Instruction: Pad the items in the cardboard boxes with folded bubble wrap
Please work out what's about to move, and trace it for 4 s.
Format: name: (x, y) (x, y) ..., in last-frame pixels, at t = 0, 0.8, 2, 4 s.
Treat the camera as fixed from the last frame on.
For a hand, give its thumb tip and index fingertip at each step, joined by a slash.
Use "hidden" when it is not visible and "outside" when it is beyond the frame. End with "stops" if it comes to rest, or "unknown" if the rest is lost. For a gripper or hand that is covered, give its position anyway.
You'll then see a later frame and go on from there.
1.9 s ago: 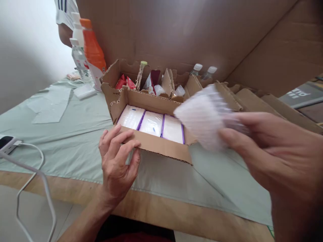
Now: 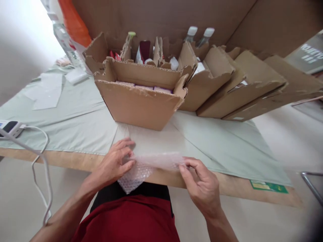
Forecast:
sheet of bubble wrap: (149, 166) (146, 72) (143, 85) (31, 97)
open cardboard box of purple-and-white packs: (141, 97) (141, 97) (141, 97) (48, 108)
left hand: (134, 159)/(131, 159) (108, 55)/(111, 59) (96, 63)/(96, 62) (56, 125)/outside
right hand: (180, 165)/(179, 163) (178, 77)/(178, 80) (194, 82)/(196, 76) (80, 89)/(87, 77)

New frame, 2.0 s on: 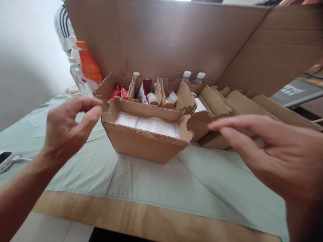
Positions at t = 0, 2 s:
sheet of bubble wrap: (147, 125) (31, 136)
open cardboard box of purple-and-white packs: (146, 136) (42, 146)
left hand: (104, 108)/(104, 104) (50, 166)/outside
right hand: (196, 126)/(197, 119) (84, 123)/(92, 109)

